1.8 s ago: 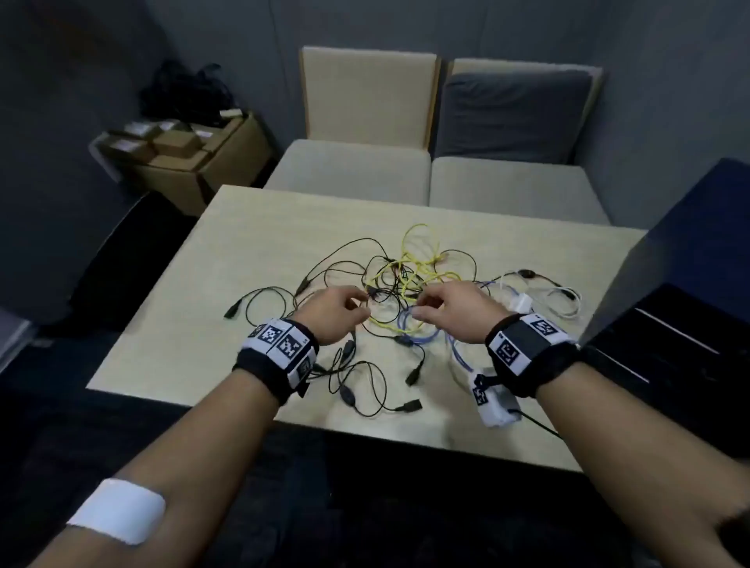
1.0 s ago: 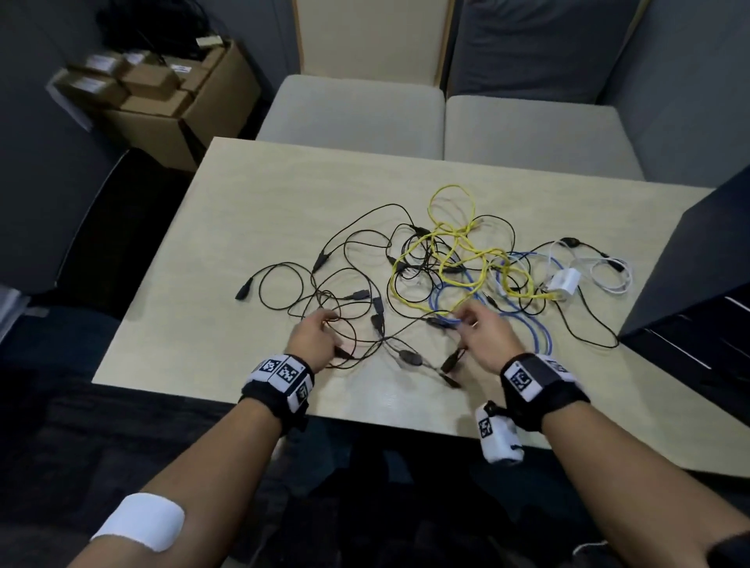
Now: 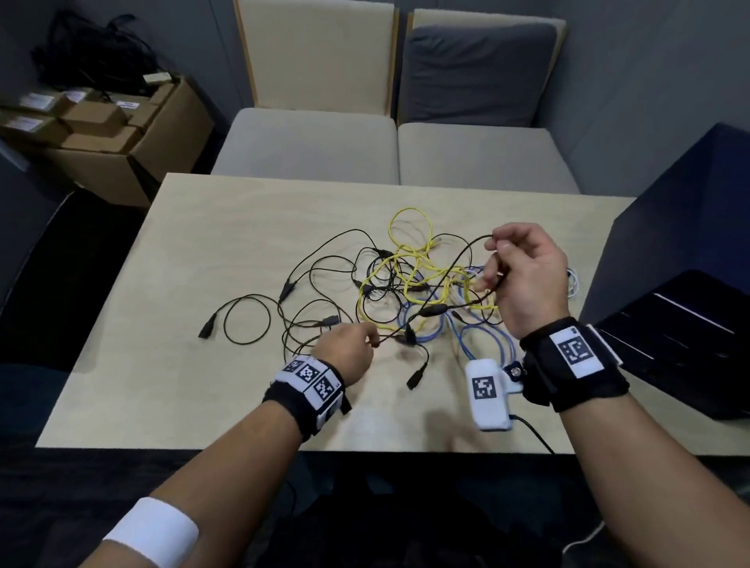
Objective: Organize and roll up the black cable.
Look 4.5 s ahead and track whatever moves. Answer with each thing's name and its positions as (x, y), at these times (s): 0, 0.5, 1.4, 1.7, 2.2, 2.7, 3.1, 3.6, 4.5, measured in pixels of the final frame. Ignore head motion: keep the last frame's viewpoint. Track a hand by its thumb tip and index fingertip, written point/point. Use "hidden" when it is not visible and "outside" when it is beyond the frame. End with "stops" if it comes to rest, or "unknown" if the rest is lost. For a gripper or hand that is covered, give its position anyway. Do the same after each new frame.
black cable with inline controls: (431, 299) (450, 271) (455, 211) (493, 190) (436, 218) (507, 185) (514, 202) (579, 234) (505, 152)
left hand: (367, 337)/(377, 340) (430, 318)/(428, 300) (425, 219)/(418, 232) (358, 256)/(348, 272) (433, 183)/(432, 196) (411, 245)/(398, 245) (296, 220)/(307, 236) (404, 253)/(388, 211) (401, 154)/(404, 142)
right hand: (499, 247)/(495, 238) (511, 211)/(511, 200) (520, 151)/(465, 189) (712, 94)/(633, 85) (428, 216)/(426, 205) (620, 137)/(623, 146) (722, 169)/(718, 179) (579, 162)/(570, 160) (635, 158)/(626, 147)

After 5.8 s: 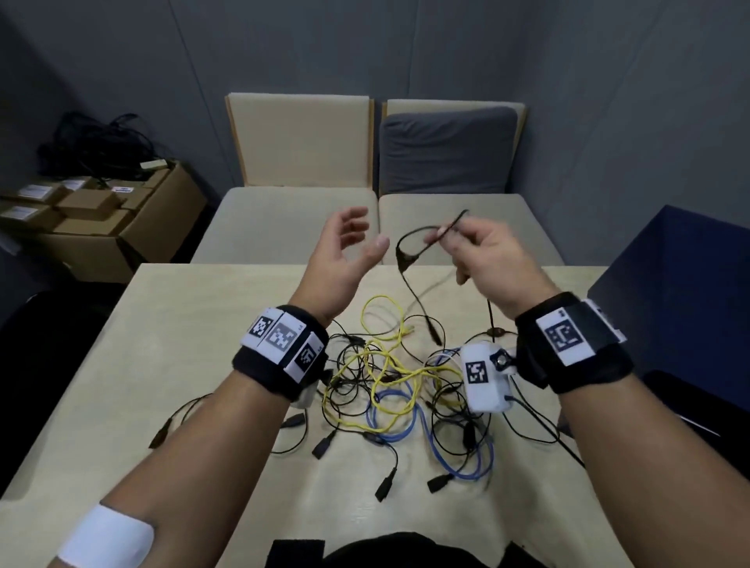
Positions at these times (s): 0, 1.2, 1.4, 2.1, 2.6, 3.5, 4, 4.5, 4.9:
black cable with inline controls: (428, 263) (434, 219) (432, 224) (373, 256) (401, 267) (394, 236) (386, 250) (378, 252) (364, 267)
left hand: (387, 238)/(371, 213) (385, 231)/(380, 273) (397, 248)/(419, 251) (327, 207)/(343, 190) (384, 252)/(400, 259) (355, 218)/(382, 218) (349, 225)/(375, 215) (374, 248)/(371, 214) (358, 255)/(347, 223)
right hand: (437, 227)/(425, 238) (452, 203)/(459, 215) (449, 209)/(446, 231) (412, 297)/(413, 313) (416, 263)/(420, 273) (449, 222)/(445, 243) (421, 284)/(417, 298) (398, 294)/(397, 304) (387, 322)/(386, 331)

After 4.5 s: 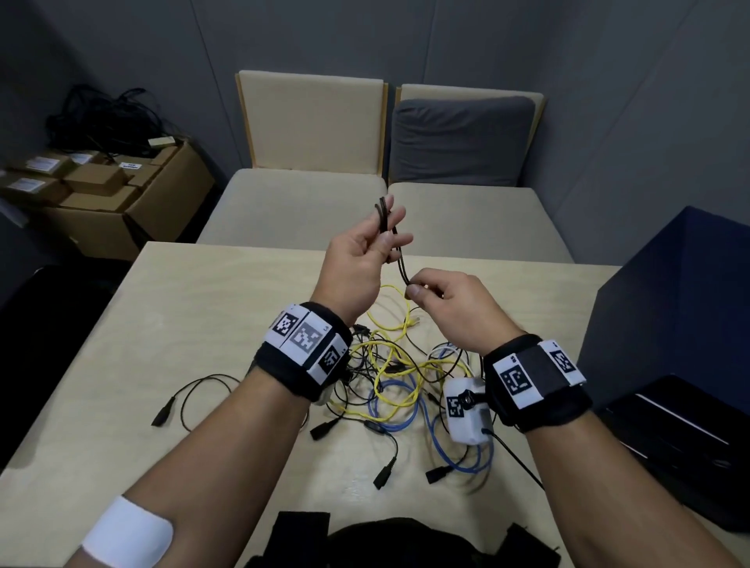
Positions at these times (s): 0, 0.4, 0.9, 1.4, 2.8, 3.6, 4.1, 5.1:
black cable with inline controls: (390, 240) (375, 255) (427, 301) (416, 317) (309, 223) (381, 208) (350, 235) (404, 258)
left hand: (387, 236)/(385, 201) (369, 243)/(360, 210) (418, 294)/(435, 311) (382, 280)/(406, 296) (253, 182)/(287, 172) (343, 166)/(385, 166) (313, 193)/(339, 183) (387, 234)/(412, 274)
right hand: (408, 285)/(407, 295) (397, 313)/(395, 322) (436, 287)/(456, 301) (470, 296)/(480, 313) (422, 312)/(408, 318) (476, 205)/(467, 225) (414, 305)/(408, 322) (478, 189)/(474, 193)

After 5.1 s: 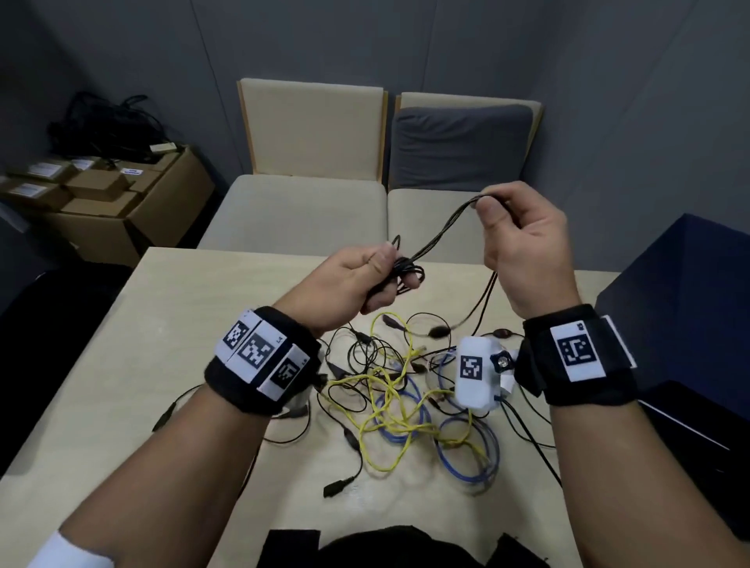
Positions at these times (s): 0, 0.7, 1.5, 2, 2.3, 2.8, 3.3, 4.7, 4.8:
black cable with inline controls: (408, 265) (363, 225) (375, 265) (427, 303) (407, 283) (367, 274) (404, 311) (413, 308) (415, 308)
left hand: (391, 240)/(416, 280) (331, 195)/(356, 192) (388, 265)/(388, 273) (421, 284)/(424, 307) (394, 251)/(409, 264) (351, 235)/(368, 235) (402, 266)/(403, 317) (402, 294)/(422, 278) (404, 293)/(424, 277)
right hand: (480, 196)/(476, 201) (426, 281)/(420, 299) (420, 291)/(420, 304) (447, 257)/(454, 273) (440, 276)/(433, 296) (398, 334)/(390, 329) (400, 318)/(393, 297) (442, 310)/(452, 313) (444, 314)/(455, 317)

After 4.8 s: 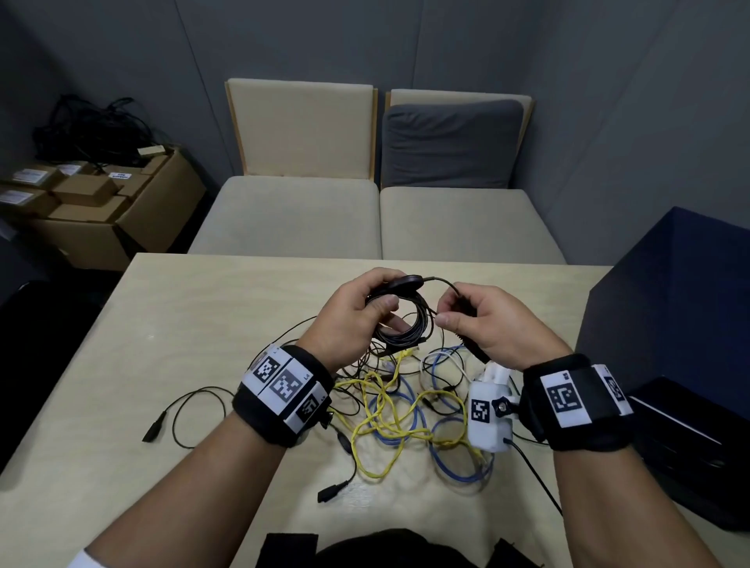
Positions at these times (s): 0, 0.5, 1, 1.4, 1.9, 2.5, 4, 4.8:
black cable with inline controls: (403, 312) (411, 311) (406, 305) (410, 300) (410, 296) (410, 296) (419, 298) (412, 296)
left hand: (391, 296)/(410, 280) (397, 297)/(421, 276) (389, 285)/(410, 271) (390, 291)/(412, 276) (388, 282)/(408, 265) (386, 285)/(410, 265) (397, 285)/(413, 282) (407, 280)/(423, 280)
right hand: (432, 316)/(443, 319) (441, 287)/(442, 291) (423, 297)/(431, 288) (394, 336)/(388, 315) (484, 263)/(483, 262) (459, 291)/(457, 280) (431, 305)/(417, 305) (426, 295)/(410, 287)

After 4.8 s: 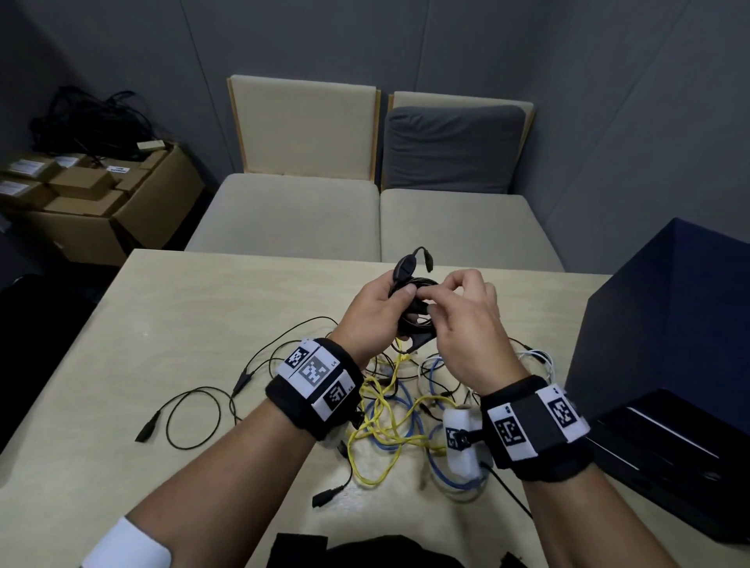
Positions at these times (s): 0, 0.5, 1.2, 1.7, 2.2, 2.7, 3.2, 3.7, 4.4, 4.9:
black cable with inline controls: (414, 302) (420, 296) (409, 297) (422, 298) (431, 322) (431, 320) (427, 321) (426, 321) (449, 333) (436, 303)
left hand: (409, 286)/(425, 286) (404, 272)/(414, 287) (399, 273)/(406, 282) (412, 265)/(413, 272) (443, 304)/(441, 302) (432, 289)/(421, 291) (429, 288)/(431, 287) (421, 272)/(423, 293) (461, 279)/(458, 305) (427, 271)/(425, 261)
right hand: (428, 302)/(412, 292) (460, 279)/(455, 276) (434, 320)/(433, 320) (465, 330)/(470, 327) (468, 278)/(475, 253) (449, 294)/(440, 286) (452, 299)/(457, 282) (422, 316)/(412, 308) (462, 246)/(464, 252) (461, 294)/(454, 287)

